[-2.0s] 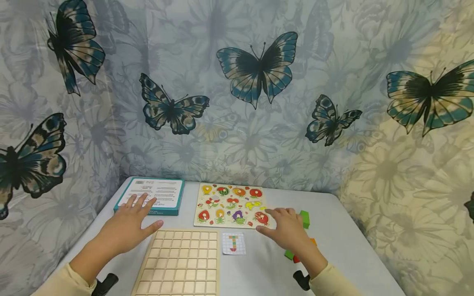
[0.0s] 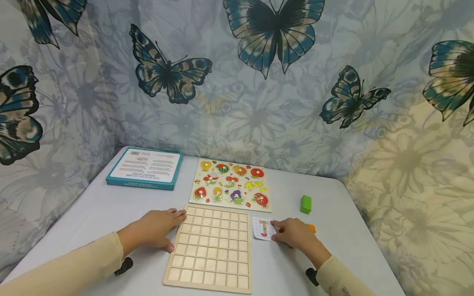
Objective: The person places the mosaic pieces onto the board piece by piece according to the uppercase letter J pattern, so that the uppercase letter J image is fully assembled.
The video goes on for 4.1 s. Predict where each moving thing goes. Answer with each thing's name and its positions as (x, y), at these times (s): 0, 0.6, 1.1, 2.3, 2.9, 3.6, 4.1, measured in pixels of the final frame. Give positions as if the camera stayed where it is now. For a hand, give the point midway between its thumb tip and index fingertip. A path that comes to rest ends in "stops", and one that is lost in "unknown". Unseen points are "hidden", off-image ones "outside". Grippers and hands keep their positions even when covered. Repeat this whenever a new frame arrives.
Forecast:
orange square tile: (312, 228) (312, 227) (311, 227) (232, 221) (215, 221) stops
right hand: (278, 233) (295, 221) (320, 229) (241, 224) (221, 223) (272, 219) (317, 232)

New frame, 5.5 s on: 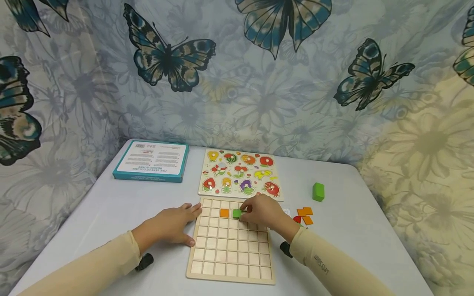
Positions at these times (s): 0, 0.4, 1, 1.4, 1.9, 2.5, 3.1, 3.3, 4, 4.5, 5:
orange square tile: (307, 210) (307, 210) (307, 210) (307, 210) (309, 210) (255, 215) (244, 214) stops
right hand: (247, 216) (243, 216) (262, 207) (320, 213) (320, 213) (265, 217) (253, 217) (251, 217) (301, 211) (321, 224) (312, 222)

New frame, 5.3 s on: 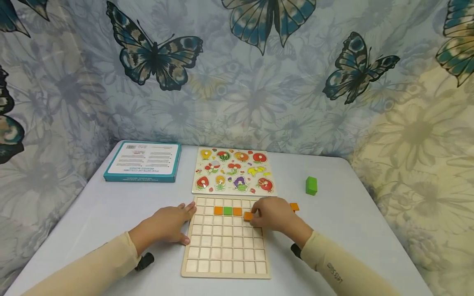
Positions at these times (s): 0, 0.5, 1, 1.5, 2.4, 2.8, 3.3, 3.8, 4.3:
orange square tile: (248, 216) (228, 220) stops
green square tile: (293, 222) (293, 222) (293, 222) (293, 221) (292, 220) (249, 224) (229, 228) stops
right hand: (260, 219) (239, 222) (235, 223) (273, 213) (303, 226) (259, 228) (238, 232) (236, 232) (300, 207)

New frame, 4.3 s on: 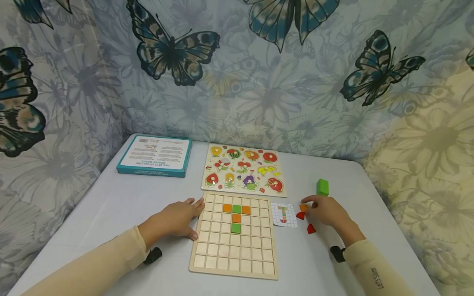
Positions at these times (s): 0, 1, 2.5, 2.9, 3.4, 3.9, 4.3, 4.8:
orange square tile: (304, 207) (256, 224) (235, 238) stops
red quarter-circle tile: (311, 229) (311, 229) (312, 229) (309, 229) (307, 228) (307, 228) (280, 234) (237, 249)
right hand: (311, 210) (265, 227) (320, 234) (320, 231) (313, 233) (316, 235) (287, 240) (243, 254)

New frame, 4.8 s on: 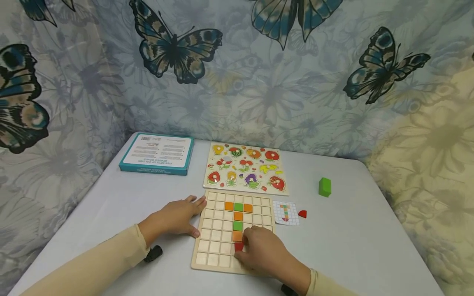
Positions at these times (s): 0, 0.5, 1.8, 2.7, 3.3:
red quarter-circle tile: (302, 214) (302, 214) (307, 213) (229, 249) (226, 247)
right hand: (245, 252) (244, 252) (319, 220) (239, 254) (234, 252)

